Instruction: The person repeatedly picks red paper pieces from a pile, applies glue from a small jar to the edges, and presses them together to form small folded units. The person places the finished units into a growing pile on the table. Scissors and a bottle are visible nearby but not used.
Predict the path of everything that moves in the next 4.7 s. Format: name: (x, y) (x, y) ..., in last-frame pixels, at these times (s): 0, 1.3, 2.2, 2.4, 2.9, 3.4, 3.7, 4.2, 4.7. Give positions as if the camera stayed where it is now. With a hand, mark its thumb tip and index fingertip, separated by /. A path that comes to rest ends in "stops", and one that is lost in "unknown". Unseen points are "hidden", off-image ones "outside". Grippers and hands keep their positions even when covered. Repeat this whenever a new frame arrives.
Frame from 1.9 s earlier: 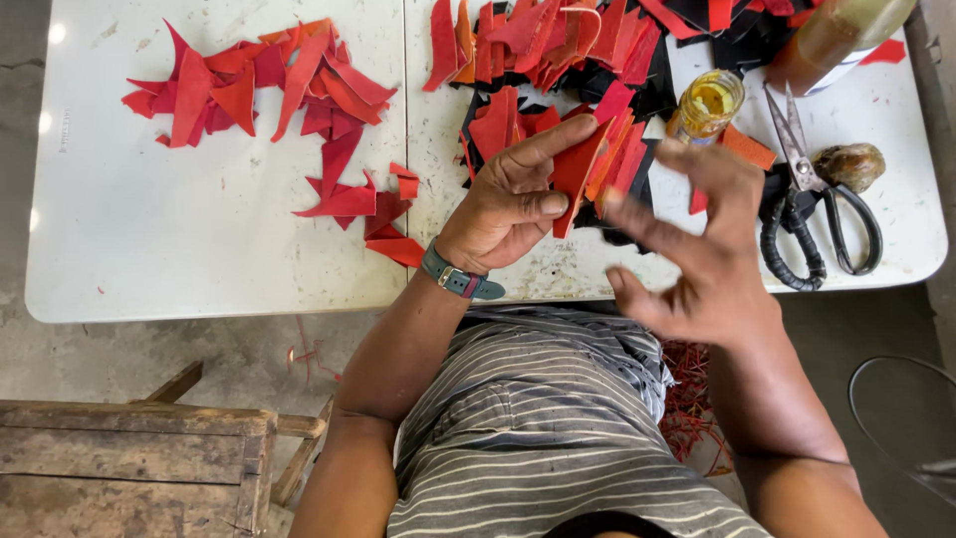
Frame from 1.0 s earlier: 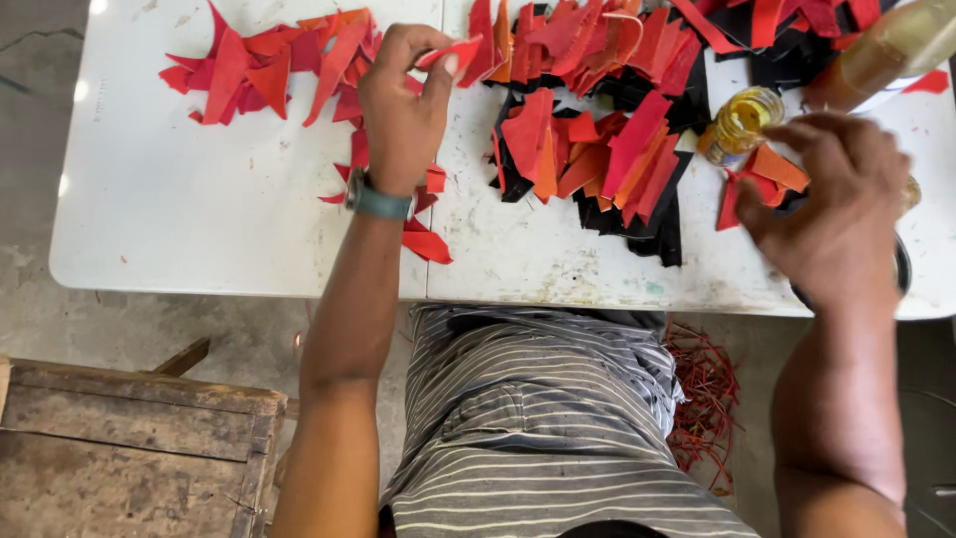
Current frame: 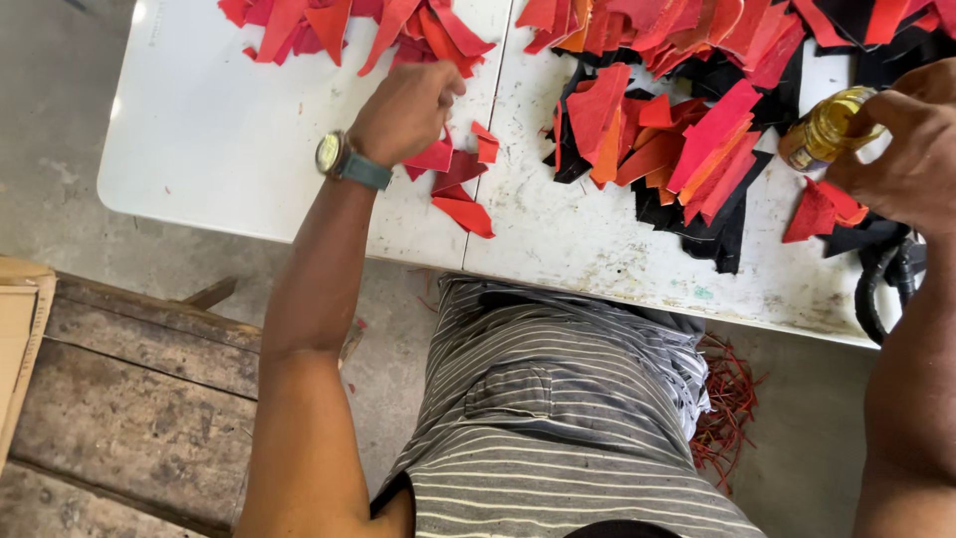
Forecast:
long pointed red piece: (430, 154) (646, 121) (653, 147) (650, 161) (638, 117) (709, 96) (734, 73) (696, 81) (583, 114)
left hand: (444, 109)/(454, 91) (638, 90)/(623, 6) (620, 169)/(606, 95) (626, 201)/(619, 124) (602, 110)/(575, 60) (675, 104)/(649, 8) (690, 83)/outside (693, 91)/(661, 23) (568, 141)/(556, 116)
right hand: (835, 145)/(862, 134) (644, 188)/(716, 103) (730, 127)/(826, 46) (729, 110)/(812, 25) (685, 177)/(777, 88) (772, 149)/(936, 56) (814, 130)/outside (699, 174)/(823, 93) (900, 280)/outside

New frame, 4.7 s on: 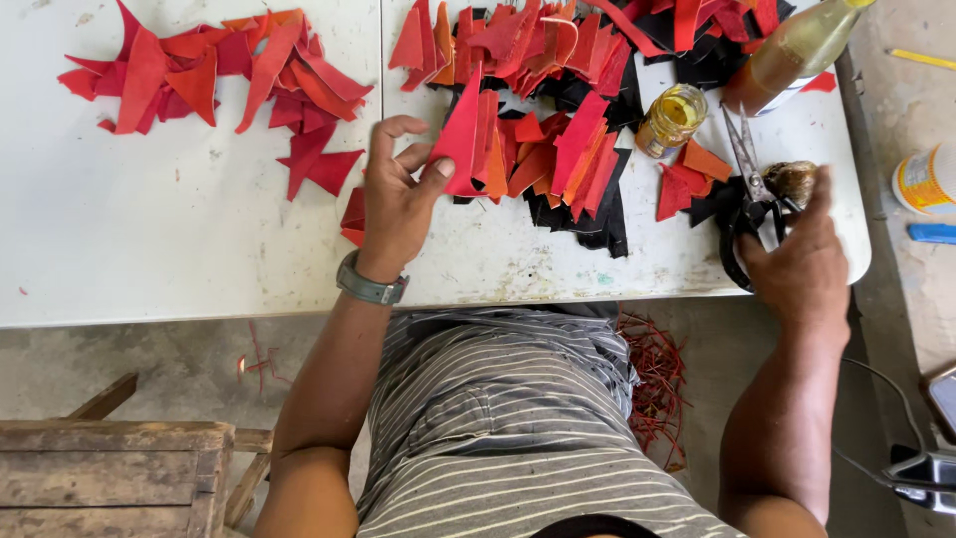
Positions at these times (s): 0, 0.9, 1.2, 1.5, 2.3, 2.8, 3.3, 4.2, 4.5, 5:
long pointed red piece: (460, 138) (420, 91) (458, 98) (536, 68) (592, 63) (664, 90) (551, 131) (524, 178) (552, 211) (552, 212)
black-handled scissors: (759, 197) (787, 208) (872, 222) (665, 224) (599, 213) (652, 238) (781, 221) (762, 199) (754, 190) (754, 190)
left hand: (453, 164)/(437, 143) (437, 141)/(424, 108) (476, 150)/(457, 91) (539, 136)/(528, 59) (593, 124)/(592, 54) (654, 146)/(664, 85) (553, 160)/(551, 129) (525, 182)/(534, 114) (548, 219)/(572, 144) (548, 223)/(570, 148)
right hand: (748, 235)/(840, 165) (773, 271)/(847, 186) (777, 266)/(838, 202) (618, 281)/(628, 191) (563, 258)/(615, 156) (603, 274)/(661, 187) (745, 244)/(854, 183) unknown

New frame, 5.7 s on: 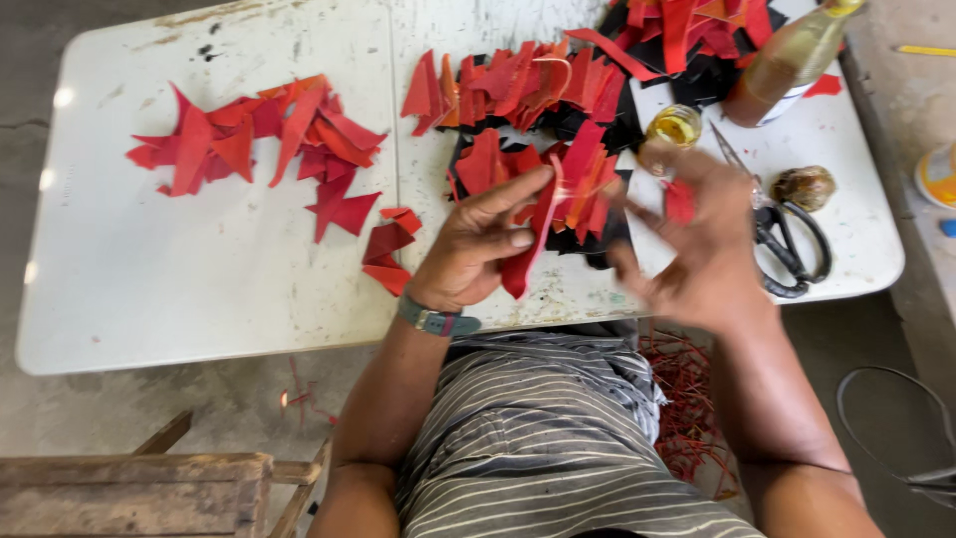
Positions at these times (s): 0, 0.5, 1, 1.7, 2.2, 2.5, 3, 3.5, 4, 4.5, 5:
long pointed red piece: (533, 232) (512, 224) (519, 221) (531, 206) (544, 218) (541, 214) (542, 217) (539, 209) (525, 187) (519, 162) (528, 180)
left hand: (528, 244)/(540, 173) (506, 247)/(514, 185) (515, 233)/(523, 174) (525, 217)/(535, 154) (536, 229)/(549, 166) (535, 226)/(547, 162) (532, 228)/(541, 169) (530, 219)/(539, 159) (521, 217)/(520, 173) (538, 222)/(516, 140) (529, 235)/(520, 155)
right hand: (623, 239)/(623, 182) (672, 193)/(671, 133) (694, 176)/(684, 127) (671, 229)/(665, 161) (588, 265)/(576, 190) (580, 271)/(566, 216) (586, 234)/(573, 178) (568, 276)/(555, 233) (604, 311)/(583, 217) (571, 297)/(552, 214) (582, 301)/(565, 241)

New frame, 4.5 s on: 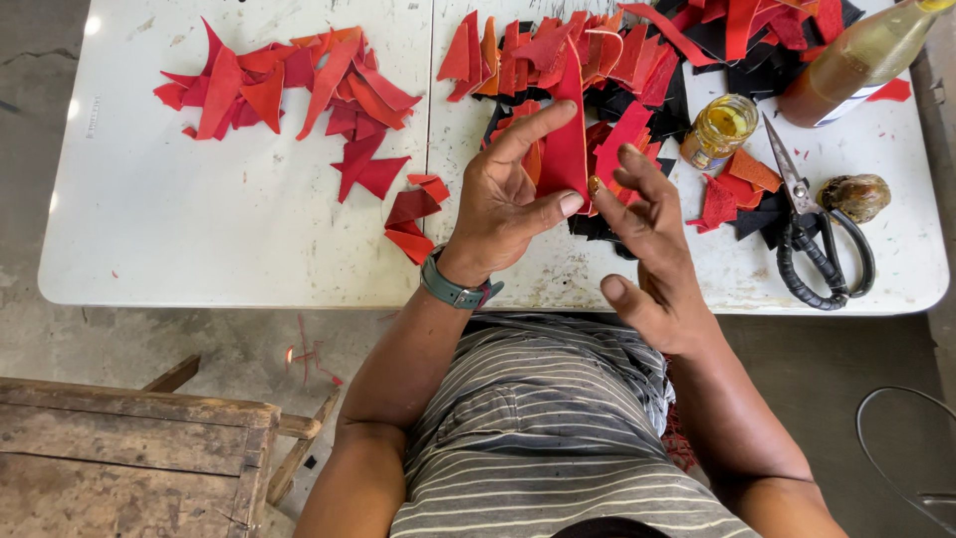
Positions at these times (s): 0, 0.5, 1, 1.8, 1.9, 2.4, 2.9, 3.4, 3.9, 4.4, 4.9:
long pointed red piece: (565, 138) (573, 156) (575, 169) (568, 139) (565, 138) (570, 155) (581, 181) (587, 217) (497, 155) (611, 141) (605, 140)
left hand: (577, 202)/(565, 114) (567, 215)/(567, 129) (567, 225)/(574, 144) (574, 209)/(560, 107) (578, 206)/(562, 107) (568, 229)/(568, 124) (564, 221)/(577, 141) (564, 241)/(580, 172) (492, 162)/(482, 152) (588, 149)/(594, 149) (407, 123)/(411, 109)
right hand: (603, 283)/(592, 196) (616, 288)/(604, 225) (609, 252)/(606, 183) (601, 271)/(608, 218) (601, 280)/(606, 229) (593, 312)/(588, 255) (621, 311)/(618, 244) (653, 198)/(670, 127) (700, 261)/(724, 217) (664, 251)/(703, 207) (668, 249)/(697, 213)

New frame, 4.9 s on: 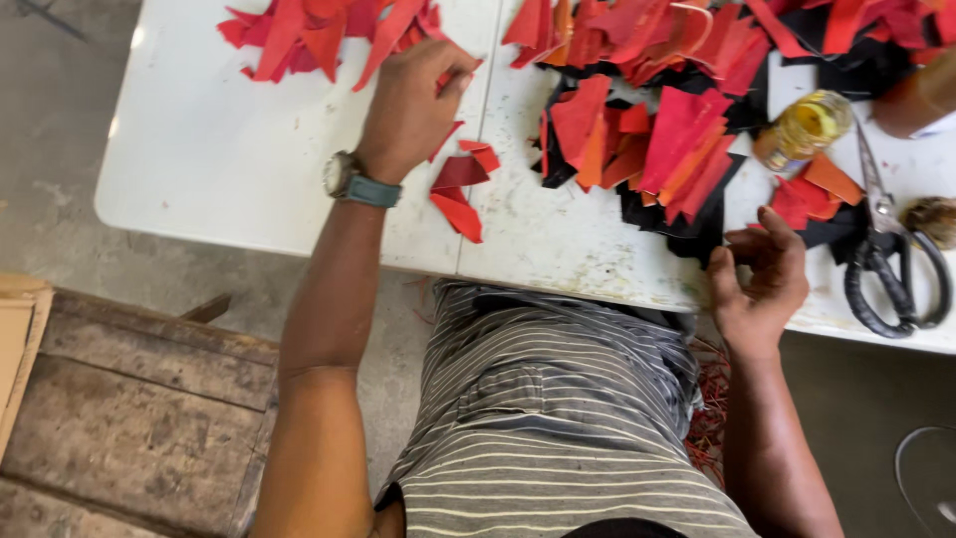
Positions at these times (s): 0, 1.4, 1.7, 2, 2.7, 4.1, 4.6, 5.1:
dark red strip piece: (459, 173) (603, 140) (677, 67) hidden hidden hidden hidden hidden
wide red triangular piece: (414, 121) (414, 121) (414, 121) (417, 117) (423, 109) (506, 78) (582, 138) (625, 184)
left hand: (470, 86)/(476, 70) (594, 111)/(614, 59) (595, 124)/(600, 49) (464, 117)/(451, 75) (449, 162)/(439, 127) (491, 98)/(492, 35) (576, 152)/(585, 105) (613, 194)/(645, 126)
right hand: (722, 252)/(762, 217) (616, 187)/(683, 112) (728, 105)/outside outside (862, 136)/(893, 71) (852, 191)/(862, 141) (805, 210)/(828, 136) (681, 228)/(702, 135)

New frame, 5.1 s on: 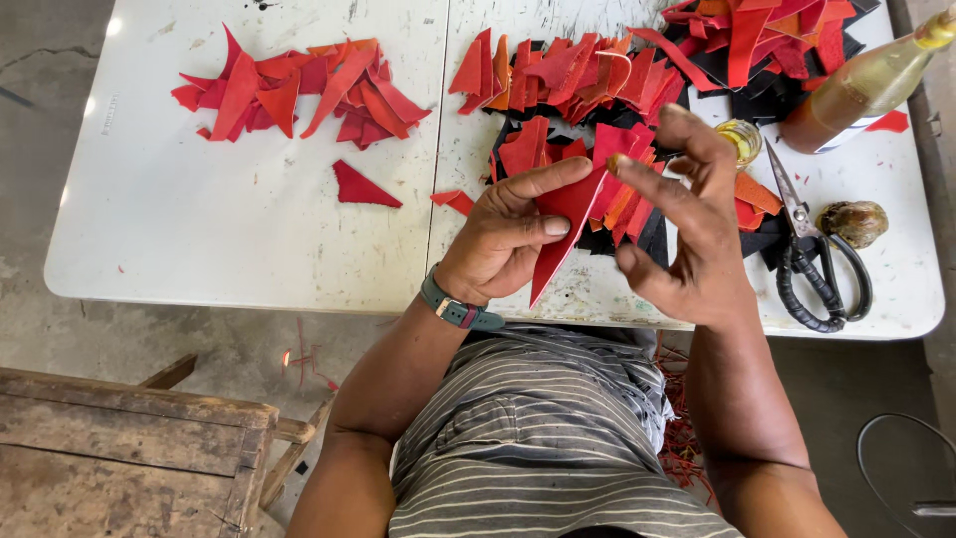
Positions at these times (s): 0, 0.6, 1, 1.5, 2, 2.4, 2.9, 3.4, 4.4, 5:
wide red triangular piece: (565, 218) (556, 212) (558, 210) (558, 210) (557, 195) (547, 164) (547, 167) (563, 190) (566, 209) (517, 168)
left hand: (558, 227)/(579, 165) (554, 216)/(572, 157) (555, 214)/(570, 157) (553, 217)/(564, 163) (558, 210)/(559, 155) (560, 208)/(537, 115) (552, 220)/(543, 123) (546, 231)/(562, 140) (556, 252)/(570, 163) (523, 186)/(503, 117)
right hand: (619, 254)/(625, 171) (605, 272)/(598, 216) (598, 284)/(594, 229) (604, 235)/(640, 148) (609, 313)/(595, 206) (588, 309)/(577, 214) (588, 284)/(581, 221) (601, 250)/(580, 213) (623, 209)/(633, 128) (604, 303)/(610, 246)

